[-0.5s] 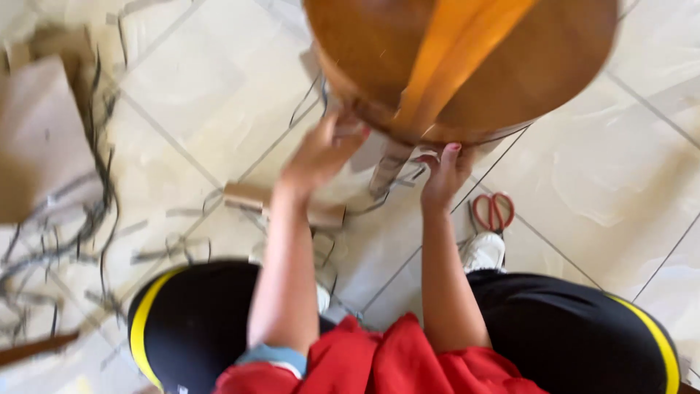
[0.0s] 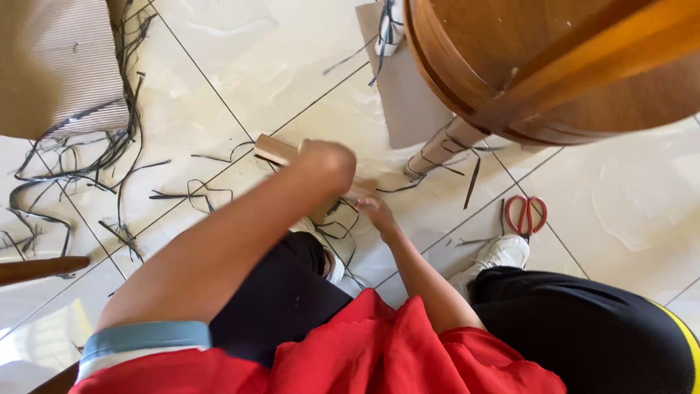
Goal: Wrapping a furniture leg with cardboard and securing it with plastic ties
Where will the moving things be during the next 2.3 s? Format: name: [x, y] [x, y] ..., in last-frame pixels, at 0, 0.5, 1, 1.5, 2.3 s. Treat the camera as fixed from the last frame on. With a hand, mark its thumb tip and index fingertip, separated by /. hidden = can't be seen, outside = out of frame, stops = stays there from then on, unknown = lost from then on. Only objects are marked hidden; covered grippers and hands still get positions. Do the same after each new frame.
rolled brown cardboard piece: [312, 166] [317, 163] [319, 133] stops
left hand: [352, 184]/[346, 171] [391, 228]/[391, 222] [452, 323]/[450, 310] [465, 328]/[463, 309] [278, 189]/[285, 170]
right hand: [356, 207]/[359, 201] [379, 178]/[378, 171] [380, 203]/[372, 201] [380, 191]/[375, 190] [338, 204]/[335, 199]

